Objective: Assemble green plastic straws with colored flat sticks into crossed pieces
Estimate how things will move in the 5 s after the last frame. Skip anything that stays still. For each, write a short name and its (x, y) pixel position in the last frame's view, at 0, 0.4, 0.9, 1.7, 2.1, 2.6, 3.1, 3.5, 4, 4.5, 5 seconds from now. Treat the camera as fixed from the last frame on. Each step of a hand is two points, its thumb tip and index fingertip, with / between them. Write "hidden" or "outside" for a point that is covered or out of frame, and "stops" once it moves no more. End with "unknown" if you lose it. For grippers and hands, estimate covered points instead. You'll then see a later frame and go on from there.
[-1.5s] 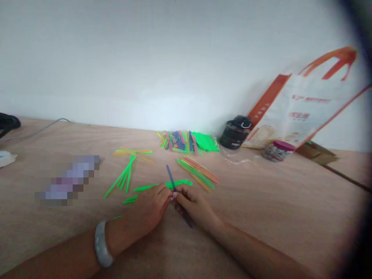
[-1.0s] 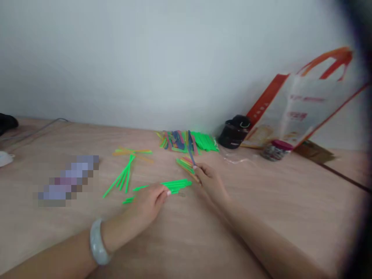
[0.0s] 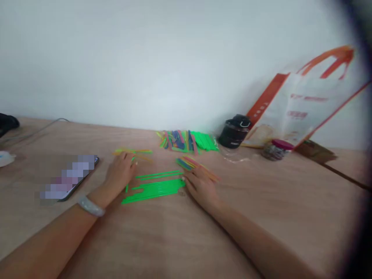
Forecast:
orange flat stick: (135, 157) (137, 155) (176, 181) (181, 181) (194, 167) hidden hidden hidden hidden hidden hidden
green plastic straw: (121, 175) (123, 173) (152, 191) (151, 191) (156, 185) hidden hidden hidden hidden hidden hidden
orange flat stick: (130, 153) (130, 153) (130, 153) (130, 153) (130, 153) (130, 153) (132, 153) (168, 161) (176, 179) stops
green plastic straw: (129, 174) (129, 174) (129, 174) (129, 174) (129, 174) (129, 174) (123, 171) (144, 175) (150, 191) (151, 192) (148, 195)
left hand: (135, 162)/(135, 157) (132, 163)/(134, 161) (167, 191)/(172, 187) (168, 189)/(169, 193) (168, 191)/(177, 181) (170, 193)/(169, 179) (129, 162)/(130, 158) (152, 171)/(159, 165) (169, 189)/(170, 189) (170, 188)/(170, 193) (172, 184)/(169, 196)
right hand: (185, 178)/(182, 177) (185, 179)/(181, 179) (176, 184)/(177, 193) (179, 178)/(177, 186) (195, 167)/(192, 164) (194, 169)/(192, 170) (185, 177)/(181, 175) (186, 172)/(180, 179) (175, 183)/(172, 186) (176, 182)/(174, 191) (180, 177)/(177, 186)

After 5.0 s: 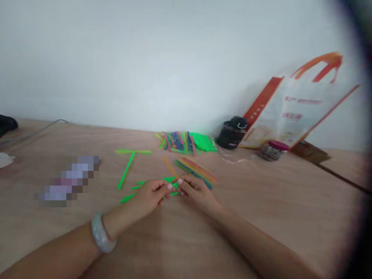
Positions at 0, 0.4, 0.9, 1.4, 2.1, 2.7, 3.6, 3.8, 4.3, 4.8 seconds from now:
orange flat stick: (177, 179) (194, 167) (193, 167) hidden hidden hidden hidden hidden hidden hidden
yellow flat stick: (134, 152) (134, 152) (134, 152) (134, 151) (182, 180) (175, 189) (196, 165) stops
green plastic straw: (126, 171) (126, 171) (126, 171) (126, 167) (157, 192) (148, 202) (149, 202) (150, 204) stops
left hand: (172, 184)/(169, 196) (172, 199)/(179, 197) (170, 197)/(174, 196) (127, 162)/(129, 161) (166, 192)/(172, 187) (168, 193)/(168, 196) (172, 198)/(176, 200) (171, 201)/(180, 199) (162, 183)/(166, 176) (129, 165)/(134, 160)
right hand: (179, 177)/(176, 186) (196, 166)/(194, 166) (196, 168)/(195, 168) (189, 173)/(187, 169) (178, 180)/(179, 189) (172, 190)/(172, 199) (199, 163)/(196, 165) (200, 166)/(197, 167) (198, 166)/(196, 167) (189, 173)/(186, 172)

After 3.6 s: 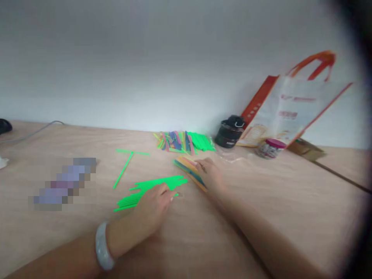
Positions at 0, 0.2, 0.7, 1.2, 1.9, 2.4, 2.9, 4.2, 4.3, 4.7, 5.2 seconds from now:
green flat stick: (133, 152) (133, 152) (133, 152) (138, 153) (178, 182) (171, 188) (173, 183) (191, 171) hidden hidden hidden
green plastic straw: (123, 170) (123, 170) (123, 170) (126, 168) (153, 191) (140, 203) (145, 197) hidden hidden hidden hidden
pile of green straws: (153, 189) (153, 189) (153, 189) (153, 189) (153, 189) (153, 189) (153, 189) (158, 186) (160, 186) (163, 187) (166, 188)
left hand: (170, 198)/(174, 200) (169, 201)/(178, 199) (160, 183)/(164, 176) (127, 165)/(132, 160) (163, 191)/(169, 187) (167, 194)/(167, 196) (166, 187)/(164, 194) (170, 196)/(172, 180) (166, 193)/(167, 178) (147, 170)/(148, 168) (154, 165)/(157, 166)
right hand: (197, 162)/(194, 165) (198, 165)/(195, 167) (196, 166)/(194, 167) (187, 173)/(185, 172) (177, 179)/(177, 189) (170, 189)/(173, 198) (176, 180)/(177, 190) (199, 165)/(195, 165) (205, 163)/(201, 163) (216, 161)/(207, 164) (208, 160)/(200, 163)

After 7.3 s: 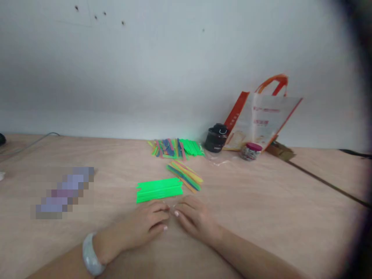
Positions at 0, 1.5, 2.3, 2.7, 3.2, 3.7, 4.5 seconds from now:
orange flat stick: hidden (174, 175) (171, 179) (171, 179) (169, 170) (127, 162) (126, 162)
green plastic straw: hidden (158, 188) (153, 192) (154, 193) (154, 185) (115, 177) (114, 181)
left hand: (166, 227)/(175, 218) (163, 187)/(172, 178) (163, 186)/(169, 181) (163, 186)/(169, 181) (157, 182)/(163, 177) (120, 170)/(122, 171) (169, 198)/(171, 197)
right hand: (179, 214)/(174, 213) (178, 178)/(171, 176) (173, 184)/(166, 179) (173, 186)/(167, 181) (177, 177)/(173, 168) (186, 172)/(181, 168) (187, 176)/(185, 176)

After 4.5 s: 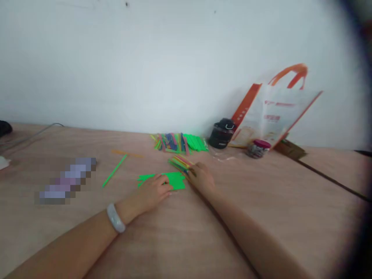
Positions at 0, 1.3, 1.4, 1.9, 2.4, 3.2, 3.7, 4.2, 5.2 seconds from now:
green flat stick: hidden (179, 171) (174, 172) (172, 174) (173, 172) (123, 155) stops
green plastic straw: hidden (158, 182) (156, 182) (153, 185) (153, 185) (111, 171) (107, 174) stops
green plastic straw: hidden hidden hidden hidden hidden hidden hidden (160, 191) (155, 183)
left hand: (171, 192)/(173, 190) (165, 184)/(175, 174) (166, 182)/(173, 175) (165, 182)/(170, 179) (163, 180)/(172, 174) (117, 161)/(121, 159) (143, 164)/(144, 158) (172, 195)/(173, 193) (164, 182)/(172, 175)
right hand: (190, 170)/(188, 170) (180, 169)/(177, 173) (177, 173)/(173, 174) (175, 178)/(168, 180) (176, 174)/(170, 169) (190, 167)/(186, 167) (187, 173)/(186, 173) (188, 171)/(187, 171) (178, 174)/(172, 175)

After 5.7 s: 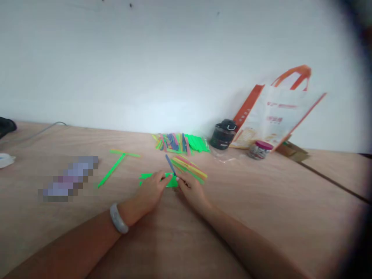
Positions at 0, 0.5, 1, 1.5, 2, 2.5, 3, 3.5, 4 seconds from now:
blue flat stick: (175, 174) (175, 175) (135, 149) (127, 153) stops
green plastic straw: (156, 185) (156, 185) (122, 164) (116, 172) stops
orange flat stick: hidden hidden hidden hidden hidden (189, 173) (181, 177) (173, 175) (173, 176)
left hand: (164, 183)/(172, 177) (163, 183)/(172, 178) (129, 160)/(133, 152) (137, 161)/(139, 157) (169, 191)/(169, 190) (169, 189)/(167, 189) (165, 185)/(174, 177) (166, 182)/(171, 178) (165, 183)/(169, 181)
right hand: (178, 178)/(171, 177) (177, 179)/(171, 180) (186, 169)/(181, 164) (188, 174)/(187, 172) (187, 175)/(186, 174) (188, 172)/(188, 174) (183, 177)/(176, 175) (178, 180)/(169, 177) (177, 184)/(168, 176)

